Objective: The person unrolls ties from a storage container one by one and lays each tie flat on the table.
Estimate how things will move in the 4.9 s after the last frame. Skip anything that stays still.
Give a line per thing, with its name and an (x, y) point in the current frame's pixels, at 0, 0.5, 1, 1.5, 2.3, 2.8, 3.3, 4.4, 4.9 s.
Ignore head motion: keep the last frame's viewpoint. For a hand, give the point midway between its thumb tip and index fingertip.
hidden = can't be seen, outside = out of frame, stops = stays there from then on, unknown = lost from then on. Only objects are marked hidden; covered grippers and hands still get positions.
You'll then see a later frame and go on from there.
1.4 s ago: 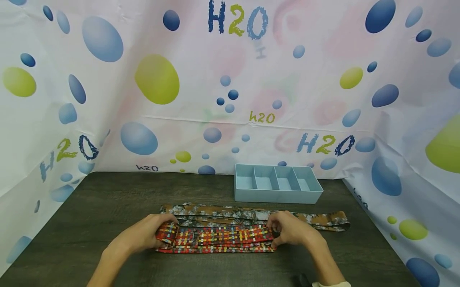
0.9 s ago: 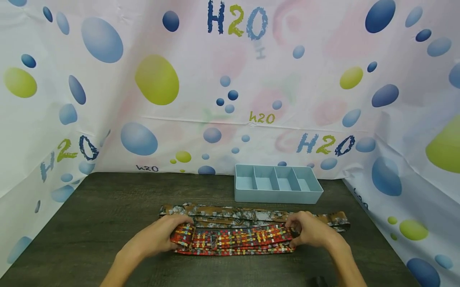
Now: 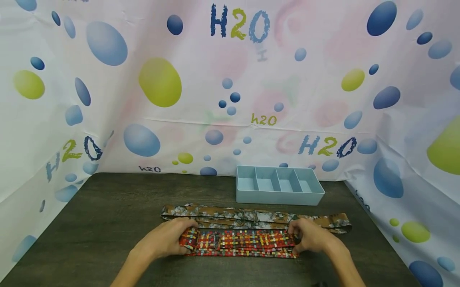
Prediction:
red multicolored woven-pattern tie: (239, 242) (234, 242) (231, 243) (227, 242) (227, 243) (227, 243) (227, 243) (219, 244) (219, 244)
left hand: (194, 243) (182, 236) (170, 235) (162, 239) (163, 240) (165, 239) (168, 241) (139, 243) (140, 245)

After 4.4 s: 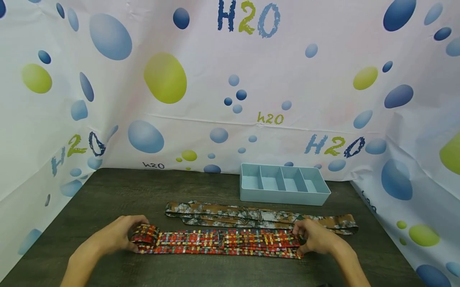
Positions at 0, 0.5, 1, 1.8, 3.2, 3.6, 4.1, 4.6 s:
red multicolored woven-pattern tie: (223, 242) (223, 242) (234, 241) (251, 242) (250, 243) (250, 243) (245, 243) (244, 243)
left hand: (143, 240) (145, 241) (151, 232) (173, 238) (175, 242) (176, 238) (161, 231) (159, 238)
right hand: (295, 247) (295, 247) (312, 241) (330, 247) stops

